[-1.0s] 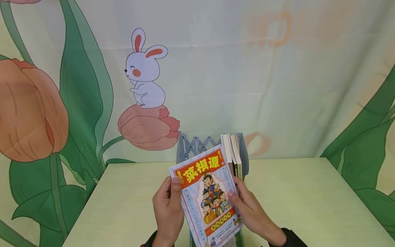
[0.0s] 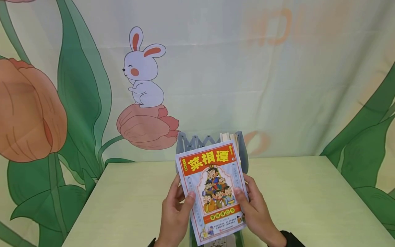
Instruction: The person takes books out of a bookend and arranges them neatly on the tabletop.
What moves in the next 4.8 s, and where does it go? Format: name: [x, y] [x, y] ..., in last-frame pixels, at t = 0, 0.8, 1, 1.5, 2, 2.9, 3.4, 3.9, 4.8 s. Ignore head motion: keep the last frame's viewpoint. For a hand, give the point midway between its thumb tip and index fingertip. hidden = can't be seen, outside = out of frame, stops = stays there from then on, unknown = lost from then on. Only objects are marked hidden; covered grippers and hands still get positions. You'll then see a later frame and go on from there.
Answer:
light blue cartoon book with red and yellow title: [212, 192] [213, 195] [214, 198] [215, 201] [217, 203] [218, 209] [218, 213] [218, 220] [217, 229]
left hand: [186, 172] [188, 177] [188, 180] [189, 181] [191, 183] [192, 188] [191, 187] [193, 193] [194, 205]
right hand: [227, 174] [226, 176] [226, 178] [225, 182] [227, 184] [228, 189] [229, 192] [230, 198] [228, 207]

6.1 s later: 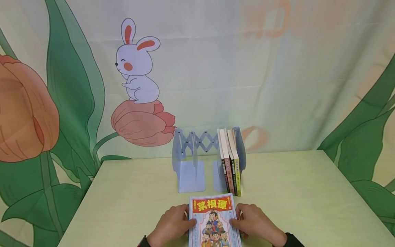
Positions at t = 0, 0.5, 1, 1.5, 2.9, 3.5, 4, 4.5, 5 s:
left hand: [190, 209] [189, 212] [189, 211] [189, 202] [201, 184] [204, 168] [207, 160] [210, 156] [211, 156]
right hand: [225, 211] [224, 212] [225, 212] [224, 208] [218, 198] [220, 200] stops

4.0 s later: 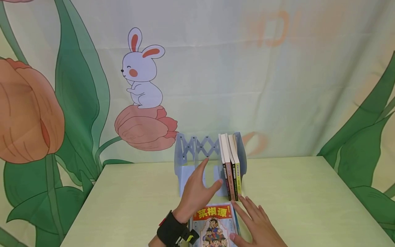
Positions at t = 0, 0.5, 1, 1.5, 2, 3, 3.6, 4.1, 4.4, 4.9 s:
left hand: [209, 163] [212, 160] [212, 159] [214, 159] [216, 158] [217, 156] [217, 155] stops

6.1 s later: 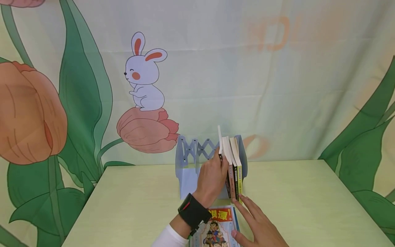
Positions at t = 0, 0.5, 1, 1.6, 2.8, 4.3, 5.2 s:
dark Sherlock Holmes book: [222, 161] [221, 157] [221, 154] [220, 149] [216, 141] [210, 137] [204, 158]
left hand: [216, 148] [216, 146] [216, 143] [214, 138] [206, 135] [192, 143] [181, 160]

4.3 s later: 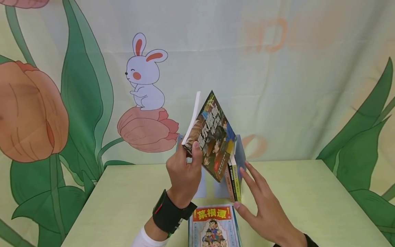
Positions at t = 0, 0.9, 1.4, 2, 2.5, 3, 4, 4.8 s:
dark Sherlock Holmes book: [210, 136] [203, 156] [204, 165] [208, 176] [210, 184] [210, 192] [212, 203] [211, 205]
left hand: [192, 141] [182, 158] [183, 164] [185, 172] [188, 178] [188, 180] stops

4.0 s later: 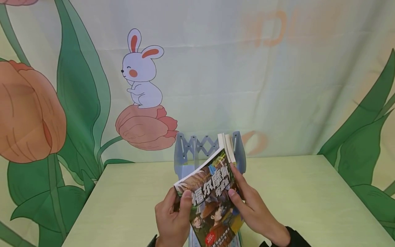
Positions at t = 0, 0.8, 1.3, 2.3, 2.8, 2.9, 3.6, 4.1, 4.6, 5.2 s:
dark Sherlock Holmes book: [211, 201] [211, 204] [212, 203] [213, 204] [214, 208] [214, 209] [215, 214] [215, 220] [214, 224] [213, 230]
left hand: [186, 181] [184, 179] [185, 178] [184, 182] [184, 183] [184, 183] [186, 186] [187, 190] [187, 195] [187, 200]
right hand: [223, 172] [225, 174] [230, 174] [228, 178] [228, 182] [228, 183] [228, 188] [226, 192] [226, 195] [224, 200]

